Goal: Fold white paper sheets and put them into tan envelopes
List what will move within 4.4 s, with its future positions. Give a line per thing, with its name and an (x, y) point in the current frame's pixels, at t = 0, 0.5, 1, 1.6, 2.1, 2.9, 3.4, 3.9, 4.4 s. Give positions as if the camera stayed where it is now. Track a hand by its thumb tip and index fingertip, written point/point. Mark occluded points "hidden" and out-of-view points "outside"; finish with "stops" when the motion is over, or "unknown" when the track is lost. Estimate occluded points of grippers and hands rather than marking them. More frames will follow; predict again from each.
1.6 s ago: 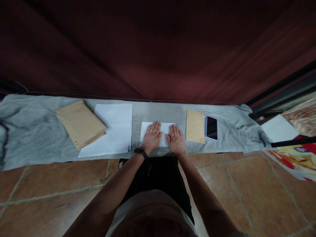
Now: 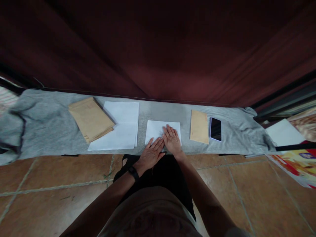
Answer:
left hand: (165, 153)/(166, 143) (164, 156)/(165, 143) (160, 156)/(159, 142) (164, 132)/(163, 123) (161, 133)/(163, 124) (159, 131)/(154, 122) (160, 141)/(161, 132) (160, 145)/(162, 136) (156, 152)/(159, 142)
right hand: (164, 136)/(164, 128) (170, 137)/(171, 128) (172, 138)/(176, 129) (172, 139)/(177, 129) (161, 130)/(162, 124) (173, 132)/(177, 124) (174, 133)/(178, 126) (169, 140)/(171, 132) (176, 143)/(179, 135)

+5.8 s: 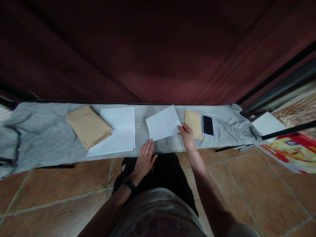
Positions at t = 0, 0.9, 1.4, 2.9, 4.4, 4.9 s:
folded white paper sheet: (164, 123) (161, 135) stops
left hand: (156, 155)/(154, 143) (161, 140)/(164, 132) (171, 133)/(173, 127) (159, 146)/(159, 137) (159, 142)/(156, 132) (159, 142)/(156, 132)
right hand: (179, 125)/(177, 127) (173, 148)/(167, 146) (172, 149)/(167, 142) (171, 139)/(167, 134) (159, 131)/(157, 125) (164, 124)/(165, 118)

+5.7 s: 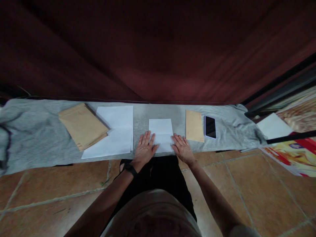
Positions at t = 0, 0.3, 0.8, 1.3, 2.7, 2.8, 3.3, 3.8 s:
left hand: (157, 146)/(155, 135) (157, 154)/(157, 142) (150, 151)/(157, 145) (152, 151)/(155, 149) (150, 128)/(148, 129) stops
right hand: (173, 147)/(172, 138) (173, 153)/(172, 141) (175, 150)/(171, 144) (175, 150)/(170, 147) (170, 129)/(172, 131) (170, 128)/(172, 131) (169, 128)/(170, 127) (161, 133)/(164, 125)

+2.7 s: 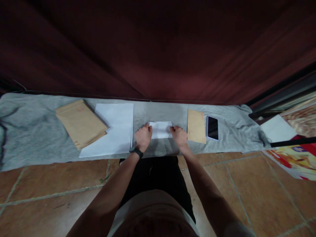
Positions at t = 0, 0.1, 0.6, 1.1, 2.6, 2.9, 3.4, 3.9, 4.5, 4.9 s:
left hand: (150, 128)/(148, 129) (150, 127)/(148, 128) (150, 127)/(148, 127) (150, 127)/(147, 127) (154, 135)/(151, 126) (154, 135)/(151, 125) (158, 137)/(156, 127) (154, 137)/(153, 127) (153, 137)/(151, 128) (153, 134)/(150, 125)
right hand: (171, 128)/(173, 131) (170, 128)/(173, 131) (170, 128)/(171, 127) (162, 133)/(165, 125) (163, 133)/(166, 125) (167, 133)/(170, 125) (167, 133)/(169, 124) (156, 139)/(157, 130) (166, 138)/(170, 128) (164, 139)/(169, 129)

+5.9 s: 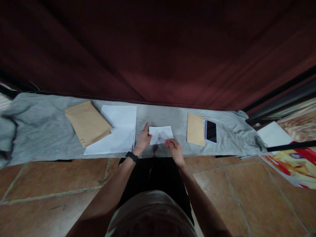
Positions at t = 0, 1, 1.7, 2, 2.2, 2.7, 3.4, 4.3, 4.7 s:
left hand: (151, 136)/(148, 124) (161, 140)/(158, 130) (157, 141)/(155, 131) (157, 141)/(155, 131) (157, 140)/(154, 131) (165, 145)/(165, 135) (161, 151)/(157, 138) (157, 144)/(153, 134) (162, 140)/(162, 130)
right hand: (169, 141)/(165, 142) (163, 140)/(163, 131) (158, 137)/(157, 130) (160, 136)/(160, 128) (164, 137)/(166, 128) (167, 138)/(169, 130) (167, 138)/(169, 129) (165, 141)/(168, 132) (166, 141)/(168, 132)

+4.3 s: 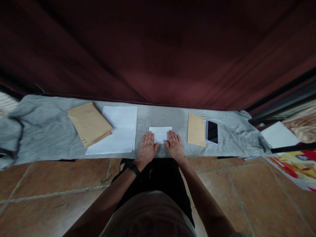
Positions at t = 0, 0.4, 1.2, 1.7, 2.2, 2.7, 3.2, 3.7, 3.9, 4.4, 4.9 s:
left hand: (157, 144)/(154, 134) (162, 140)/(162, 131) (157, 140)/(158, 130) (157, 139)/(158, 130) (159, 139)/(158, 130) (158, 140)/(159, 131) (157, 140)/(153, 130) (153, 141)/(150, 132) (152, 143)/(150, 134) (152, 139)/(149, 132) (155, 135)/(155, 132)
right hand: (165, 141)/(168, 133) (166, 141)/(168, 133) (159, 140)/(160, 131) (166, 139)/(168, 131) (171, 139)/(173, 131) (161, 140)/(162, 132) (165, 140)/(167, 131) (167, 140)/(170, 131) (167, 140)/(170, 131) (167, 140)/(170, 132) (166, 141)/(163, 132)

